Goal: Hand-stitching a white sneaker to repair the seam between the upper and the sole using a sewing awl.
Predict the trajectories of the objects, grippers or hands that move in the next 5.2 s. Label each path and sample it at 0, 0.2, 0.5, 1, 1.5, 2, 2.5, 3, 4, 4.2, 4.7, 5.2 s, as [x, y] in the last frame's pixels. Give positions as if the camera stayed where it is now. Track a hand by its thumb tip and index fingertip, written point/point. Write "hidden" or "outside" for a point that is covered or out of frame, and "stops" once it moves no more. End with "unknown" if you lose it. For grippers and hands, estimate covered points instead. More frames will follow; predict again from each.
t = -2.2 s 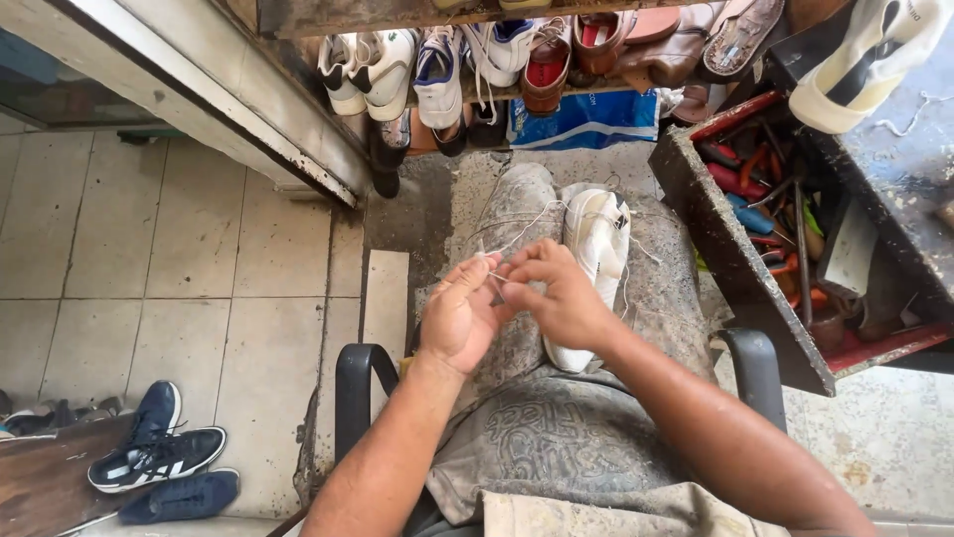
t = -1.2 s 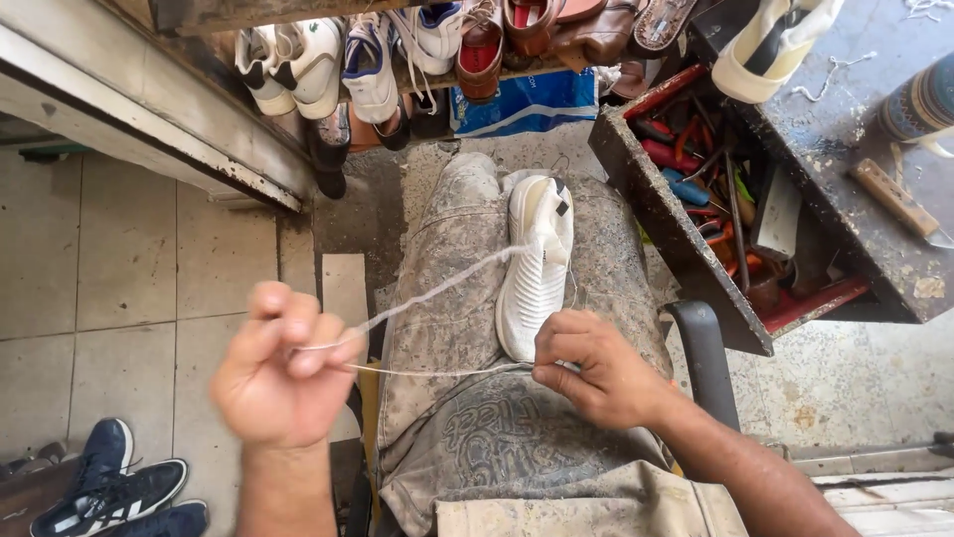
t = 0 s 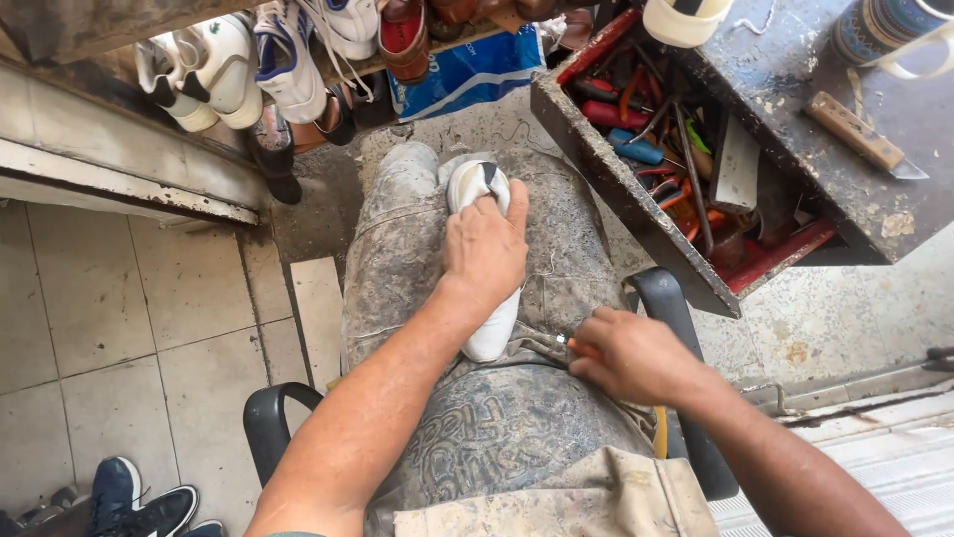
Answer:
white knit sneaker: [486, 257] [494, 260] [533, 268] [517, 272] [512, 283] [506, 288] [506, 290] [507, 289] [511, 292] [513, 290] [510, 289] [505, 287]
orange-handled sewing awl: [584, 349] [583, 344] [632, 361] [688, 336] [626, 328] [626, 332] [625, 335] [627, 326] [610, 322] [610, 320] [600, 318] [592, 317]
left hand: [520, 242]/[516, 180] [502, 247]/[513, 213] [489, 263]/[493, 214] [511, 265]/[510, 184] [510, 300]/[506, 208] [500, 305]/[493, 212] [499, 309]/[490, 215] [507, 314]/[495, 216] [509, 312]/[502, 220] [508, 308]/[498, 219] [507, 306]/[495, 219] [500, 300]/[491, 216]
right hand: [575, 369]/[579, 347] [572, 367]/[579, 343] [628, 387]/[623, 363] [686, 355]/[669, 321] [626, 348]/[611, 314] [632, 352]/[616, 319] [631, 354]/[612, 320] [636, 337]/[614, 310] [623, 342]/[608, 315] [624, 332]/[595, 304] [608, 335]/[584, 303] [595, 326]/[572, 302]

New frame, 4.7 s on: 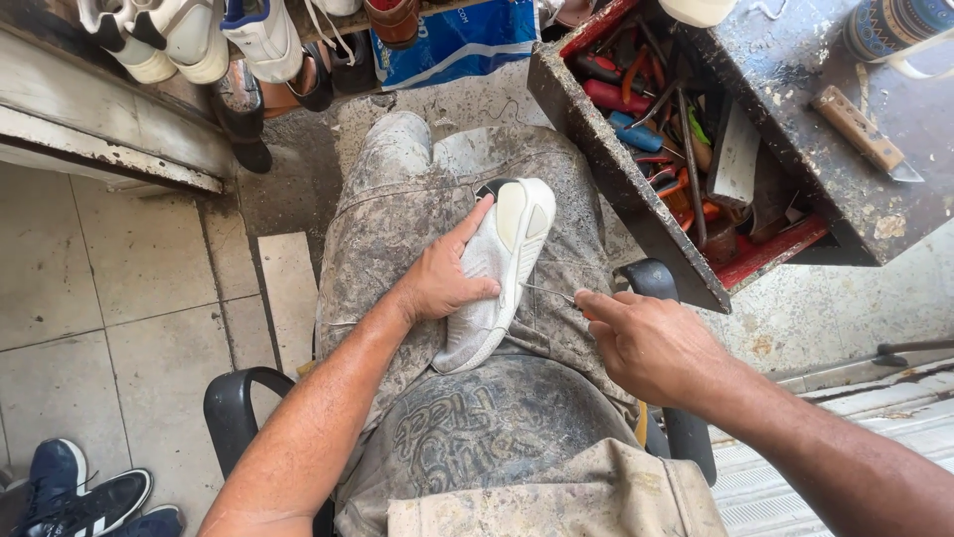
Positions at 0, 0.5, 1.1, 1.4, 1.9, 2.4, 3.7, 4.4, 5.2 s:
white knit sneaker: [498, 274] [493, 273] [489, 271] [491, 272] [491, 270] [495, 281] [483, 259] stops
orange-handled sewing awl: [593, 310] [586, 308] [575, 305] [571, 305] [558, 298] hidden [600, 283] stops
white stitching thread: [402, 189] [402, 189] [402, 189] [402, 189] [402, 189] hidden [425, 304] [352, 272] [415, 288]
left hand: [494, 293]/[485, 199] [488, 286]/[481, 196] [486, 285]/[480, 195] [488, 284]/[482, 195] [487, 284]/[480, 193] [501, 294]/[490, 193] [400, 320]/[396, 321] [272, 285]/[276, 291] [380, 278]/[393, 290]
right hand: [600, 328]/[575, 293] [587, 318]/[563, 291] [570, 320]/[549, 296] [566, 319]/[546, 297] [556, 311]/[542, 295] [562, 328]/[543, 287] [529, 255]/[527, 247] [467, 270]/[463, 285] [463, 302]/[461, 309]

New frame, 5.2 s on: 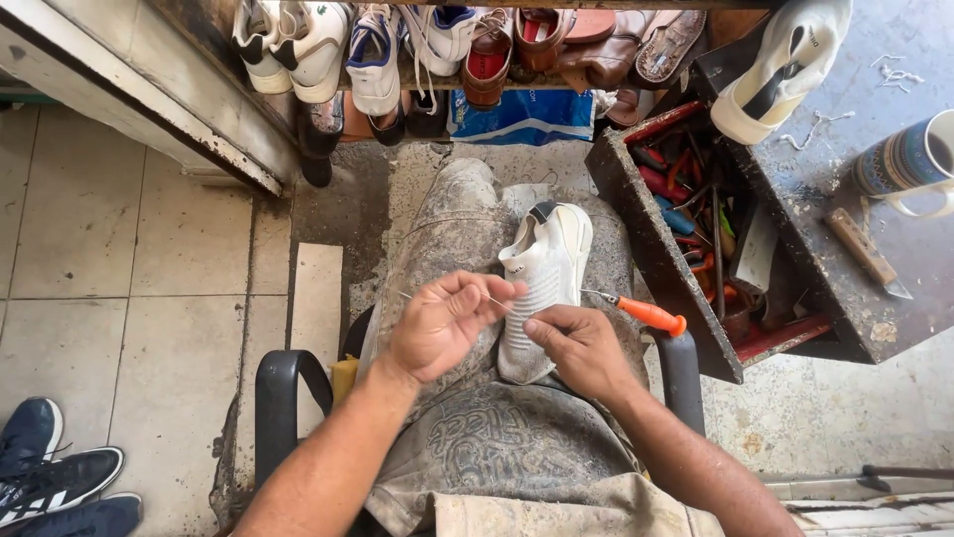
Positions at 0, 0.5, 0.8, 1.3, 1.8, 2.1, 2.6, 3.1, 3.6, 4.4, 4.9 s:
orange-handled sewing awl: [644, 312] [614, 294] [664, 314] [663, 321] [691, 302] [709, 288] [652, 312] [633, 378] [608, 364] [623, 366] [640, 355]
white stitching thread: [495, 301] [421, 292] [431, 277] [435, 279] [439, 283] [439, 286] [438, 284] [595, 297] [593, 292] [584, 298] [598, 294]
left hand: [485, 281]/[493, 293] [533, 240]/[528, 248] [580, 255]/[544, 268] [568, 302]/[544, 293] [577, 296]/[536, 293] [585, 290]/[538, 285] [576, 296]/[536, 286] [516, 259]/[521, 253] [569, 259]/[565, 248] [565, 272]/[561, 255] [564, 273]/[560, 255]
right hand: [529, 322]/[524, 328] [597, 295]/[597, 285] [586, 291]/[590, 288] [582, 291]/[588, 298] [567, 307]/[589, 306] [576, 299]/[625, 300] [631, 349]/[643, 330] [605, 316]/[622, 301] [595, 300]/[618, 291] [590, 304]/[591, 285] [624, 297]/[637, 282]

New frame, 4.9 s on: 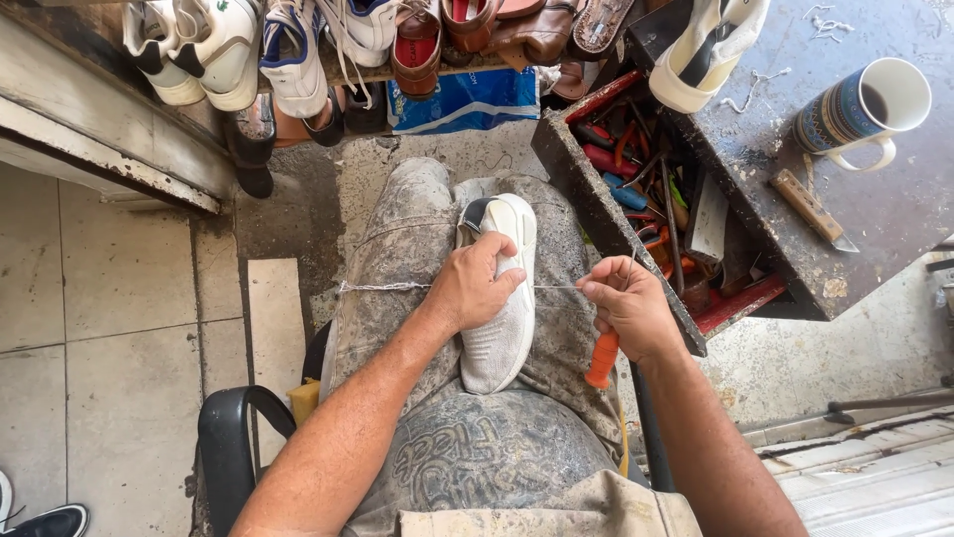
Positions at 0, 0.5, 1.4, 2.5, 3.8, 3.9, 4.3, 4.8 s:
orange-handled sewing awl: [604, 351] [593, 340] [584, 346] [576, 301] [624, 336] [619, 332] [615, 340] [651, 363]
white stitching thread: [558, 288] [560, 278] [532, 270] [400, 286] [383, 275] [401, 275] [549, 282] [556, 281]
left hand: [517, 274]/[512, 255] [550, 281]/[548, 292] [543, 266]/[540, 266] [542, 286]/[537, 266] [302, 243]/[278, 230] [345, 238]/[319, 200] [510, 274]/[460, 199] [514, 303]/[485, 212]
right hand: [583, 289]/[594, 273] [570, 277]/[582, 263] [541, 288]/[548, 252] [567, 237]/[577, 221] [559, 285]/[559, 299] [560, 275]/[558, 287] [572, 272]/[570, 284] [636, 282]/[633, 288]

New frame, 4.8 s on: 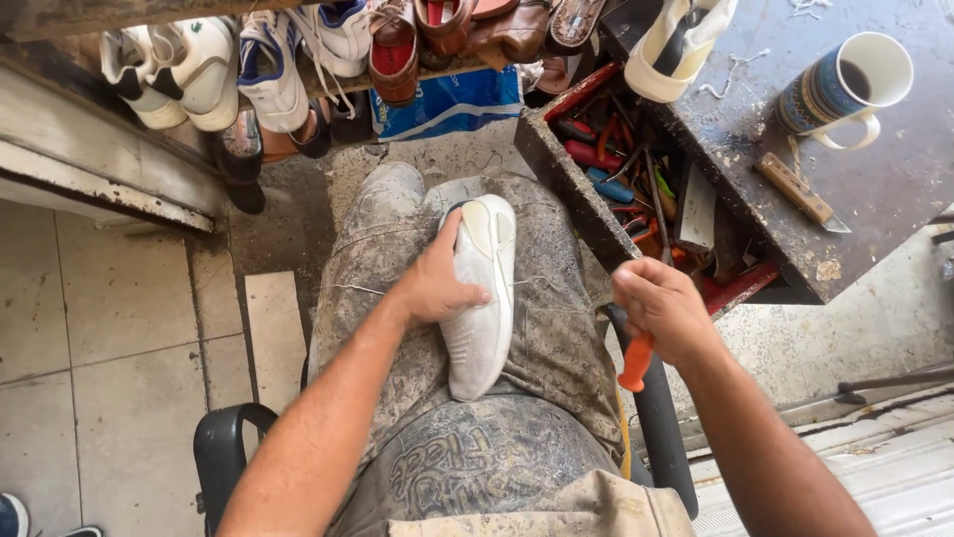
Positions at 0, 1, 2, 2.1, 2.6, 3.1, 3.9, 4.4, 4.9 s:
white knit sneaker: [481, 295] [493, 312] [501, 316] [501, 315] [501, 316] [496, 316] [490, 314] stops
orange-handled sewing awl: [638, 355] [604, 362] [618, 361] [618, 361] [614, 350] [598, 346] [575, 342] [565, 340] [554, 335]
white stitching thread: [537, 279] [370, 292] stops
left hand: [495, 303]/[462, 213] [491, 330]/[483, 228] [492, 334]/[502, 235] [493, 334]/[501, 234] [498, 343]/[502, 236] [502, 345]/[495, 241] [496, 340]/[488, 236] [493, 337]/[484, 234] [489, 337]/[481, 236]
right hand: [619, 274]/[616, 280] [605, 379]/[586, 343] [624, 375]/[600, 347] [623, 376]/[599, 346] [623, 362]/[596, 341] [609, 357]/[581, 334] [584, 357]/[555, 335] [572, 354]/[545, 331] [562, 354]/[538, 332]

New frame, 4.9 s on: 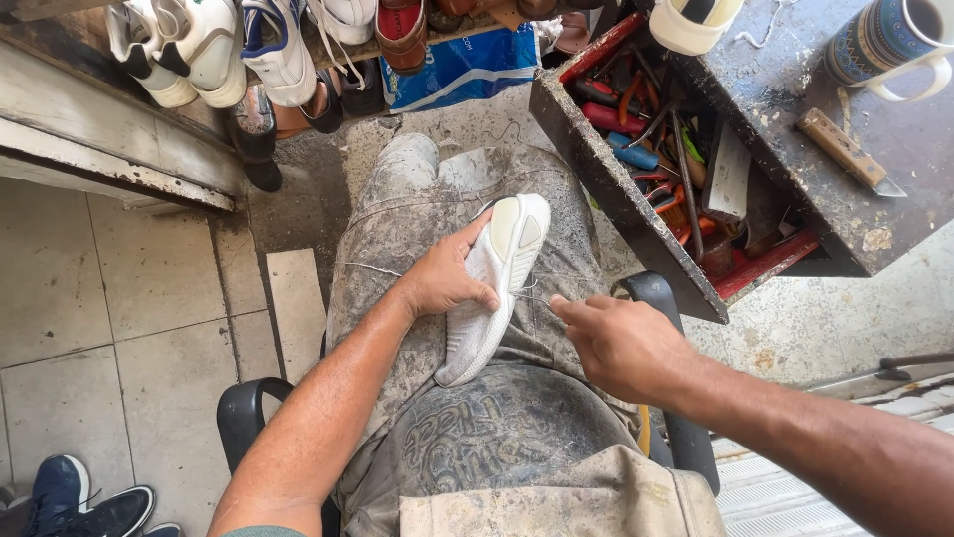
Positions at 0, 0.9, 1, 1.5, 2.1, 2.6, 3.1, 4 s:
white knit sneaker: [495, 288] [514, 263] [519, 250] [520, 216] [529, 232] [515, 281] stops
orange-handled sewing awl: [566, 312] [664, 244] [664, 249] [688, 276] [692, 274] [687, 273] [679, 273] hidden
white stitching thread: [373, 268] hidden hidden hidden hidden [456, 225] [329, 269] [451, 249]
left hand: [499, 314]/[491, 208] [509, 289]/[475, 188] [513, 288]/[477, 189] [514, 229]/[485, 183] [482, 251]/[485, 219] [435, 205]/[435, 220] [463, 251]/[473, 249] [442, 259]/[427, 265]
right hand: [574, 331]/[550, 308] [580, 268]/[574, 267] [568, 279]/[571, 273] [574, 294]/[593, 287] [566, 301]/[591, 292] [588, 274]/[598, 290] [572, 272]/[585, 286] [593, 270]/[583, 243]

